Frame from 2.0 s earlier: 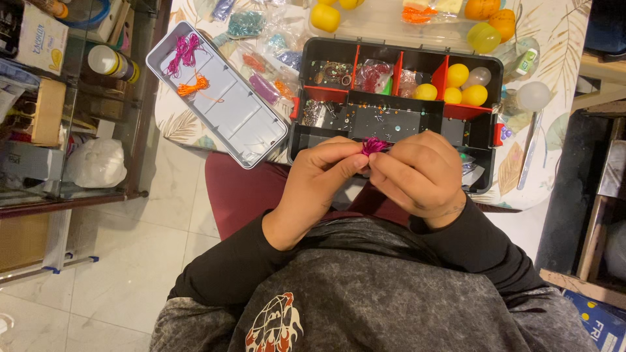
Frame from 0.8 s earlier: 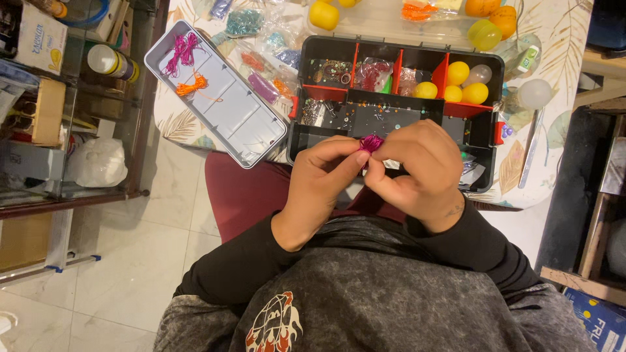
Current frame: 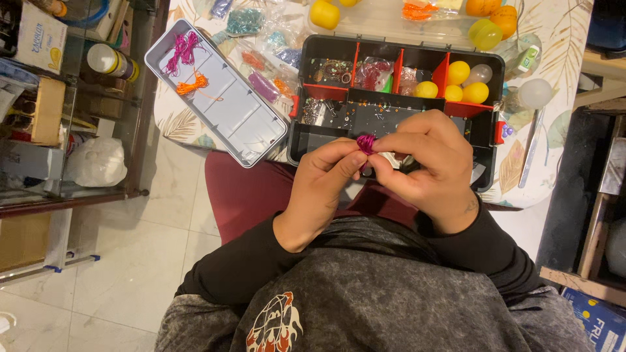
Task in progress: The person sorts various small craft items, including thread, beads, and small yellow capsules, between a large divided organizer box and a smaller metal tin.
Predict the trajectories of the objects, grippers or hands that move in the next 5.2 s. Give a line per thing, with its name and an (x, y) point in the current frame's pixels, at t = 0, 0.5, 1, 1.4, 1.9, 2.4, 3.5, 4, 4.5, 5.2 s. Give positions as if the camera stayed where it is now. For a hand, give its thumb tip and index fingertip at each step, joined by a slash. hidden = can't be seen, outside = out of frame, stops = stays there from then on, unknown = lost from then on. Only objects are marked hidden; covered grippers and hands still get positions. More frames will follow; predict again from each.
magenta thread bundle: (366, 143) (367, 145) (370, 145) (371, 142) (371, 140) (368, 139) (355, 127) (354, 131) (348, 130) (348, 133)
left hand: (362, 155)/(371, 159) (364, 155)/(371, 164) (362, 155)/(370, 164) (369, 154)/(374, 161) (365, 151)/(369, 143) (363, 153)/(361, 146) (355, 136)/(355, 130) (355, 141)/(354, 132) (351, 136)/(350, 129) (359, 144)/(358, 125)
right hand: (371, 152)/(376, 145) (377, 152)/(378, 156) (371, 153)/(379, 153) (376, 149)/(380, 153) (380, 152)/(382, 160) (372, 163)/(375, 169) (372, 156)/(375, 162) (385, 147)/(392, 153) (396, 137)/(404, 151) (369, 140)/(363, 131)

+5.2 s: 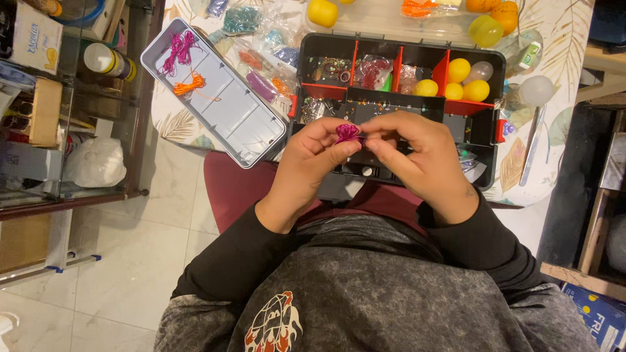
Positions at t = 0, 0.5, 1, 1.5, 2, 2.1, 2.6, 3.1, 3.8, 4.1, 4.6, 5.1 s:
magenta thread bundle: (347, 133) (358, 140) (364, 144) (346, 148) (364, 140) (369, 152) (350, 160) (373, 153) (379, 189) (380, 173) (373, 167) (378, 164)
left hand: (358, 144)/(357, 125) (357, 150)/(360, 141) (356, 148)/(364, 138) (353, 151)/(351, 144) (353, 143)/(353, 135) (356, 153)/(359, 144) (360, 165)/(358, 161) (360, 155)/(363, 152) (371, 187)/(370, 182) (366, 173)/(363, 173) (371, 176)/(370, 160) (372, 159)/(377, 133)
right hand: (369, 140)/(363, 131) (377, 131)/(377, 127) (388, 130)/(387, 128) (359, 142)/(362, 144) (376, 147)/(365, 146) (379, 144)/(371, 141) (370, 148)/(372, 146) (372, 161)/(374, 164) (391, 166)/(382, 167) (386, 154)/(376, 154) (386, 146)/(381, 146) (388, 147)/(384, 146)

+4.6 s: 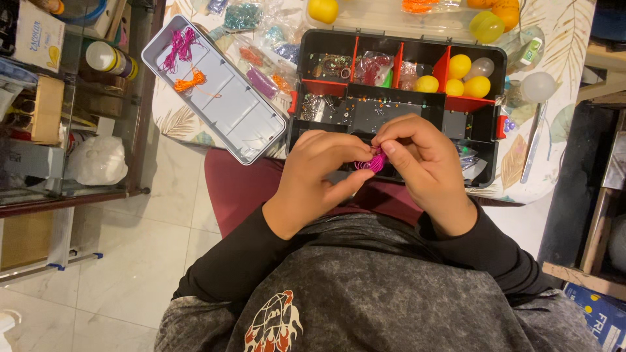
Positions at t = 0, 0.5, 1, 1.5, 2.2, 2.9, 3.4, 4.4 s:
magenta thread bundle: (373, 162) (378, 159) (369, 149) (368, 142) (366, 144) (369, 147) (373, 161) (363, 164)
left hand: (371, 171)/(369, 155) (372, 155)/(377, 128) (362, 142)/(359, 153) (359, 134)/(362, 132) (367, 130)/(369, 132) (368, 134)/(374, 139) (380, 147)/(379, 137) (367, 147)/(370, 146)
right hand: (386, 141)/(380, 142) (387, 142)/(383, 141) (383, 147)/(380, 142) (382, 139)/(379, 135) (381, 136)/(376, 132) (383, 132)/(382, 128) (384, 136)/(379, 129) (374, 147)/(365, 136)

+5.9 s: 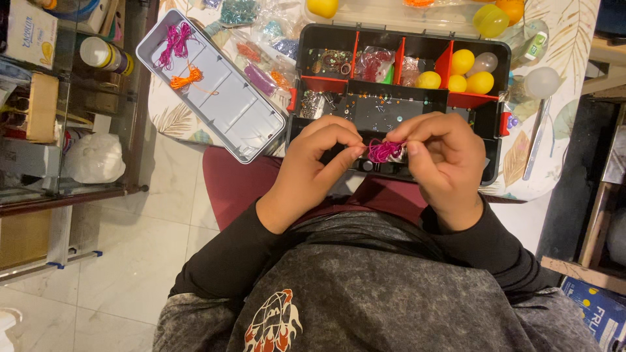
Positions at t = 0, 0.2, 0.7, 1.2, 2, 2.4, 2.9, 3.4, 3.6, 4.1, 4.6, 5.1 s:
magenta thread bundle: (384, 152) (387, 155) (357, 144) (247, 111) (160, 52) stops
left hand: (361, 147)/(363, 150) (360, 153)/(360, 155) (357, 151)/(359, 136) (243, 118)/(237, 113) (168, 61)/(148, 56) (175, 70)/(176, 70) (304, 89)/(315, 87) (317, 86)/(328, 82) (308, 111)/(335, 102) (330, 90)/(330, 97) (326, 91)/(334, 88) (319, 124)/(322, 119)
right hand: (406, 140)/(409, 144) (410, 141)/(415, 146) (377, 145)/(382, 146) (359, 138)/(358, 134) (382, 113)/(382, 98) (392, 119)/(395, 113) (440, 127)/(441, 129) (507, 144)/(499, 149) (530, 156)/(516, 164) (492, 176)/(480, 176) (473, 178)/(464, 180) (395, 174)/(389, 161)

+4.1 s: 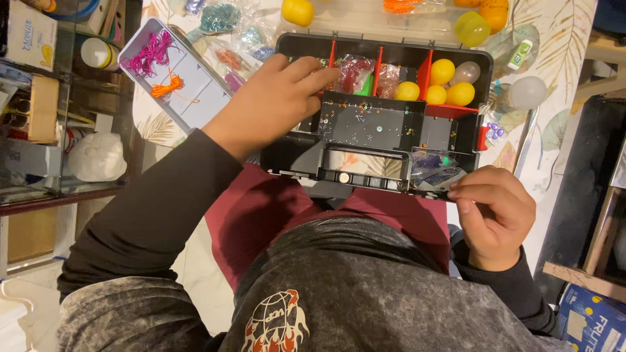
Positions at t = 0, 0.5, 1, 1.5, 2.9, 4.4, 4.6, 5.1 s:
small dark metal clip: hidden hidden (287, 144) (312, 176) hidden (365, 165) (365, 166) (386, 170)
left hand: (305, 102)/(305, 109) (299, 104)/(307, 101) (282, 142)/(287, 136) (303, 172)/(311, 162) (184, 47)/(192, 53) (302, 131)/(311, 131) (302, 133)/(307, 130) (303, 134)/(306, 116)
right hand: (463, 194)/(454, 193) (442, 196)/(435, 197) (355, 194)/(350, 182) (322, 174)/(312, 173) (344, 163)/(341, 146) (372, 178)/(371, 165) (363, 173)/(361, 169) (387, 171)/(385, 168)

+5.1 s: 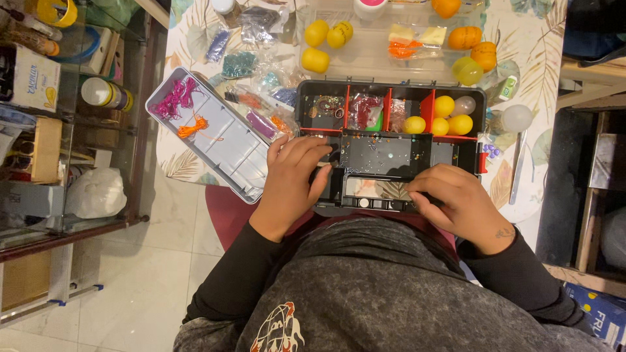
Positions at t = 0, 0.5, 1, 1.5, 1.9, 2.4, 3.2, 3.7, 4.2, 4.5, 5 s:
translucent yellow-green capsule: (467, 70) (467, 70) (467, 70) (459, 81) (476, 90) (529, 141) (475, 147) stops
orange capsule with writing: (483, 56) (483, 56) (483, 56) (483, 56) (483, 56) (483, 56) (483, 56) (477, 70) (520, 59) (487, 73) (476, 89)
left hand: (328, 165)/(330, 149) (333, 178)/(329, 175) (326, 177)/(323, 177) (320, 177)/(328, 176) stops
right hand: (409, 194)/(406, 191) (404, 203)/(402, 200) (473, 130)/(476, 108) (456, 97)/(469, 69) (477, 107)/(483, 81) (521, 154)/(535, 131) (503, 136)/(507, 120) (473, 85)/(482, 63) (504, 78)/(519, 59) (480, 93)/(498, 74) (485, 114)/(487, 76)

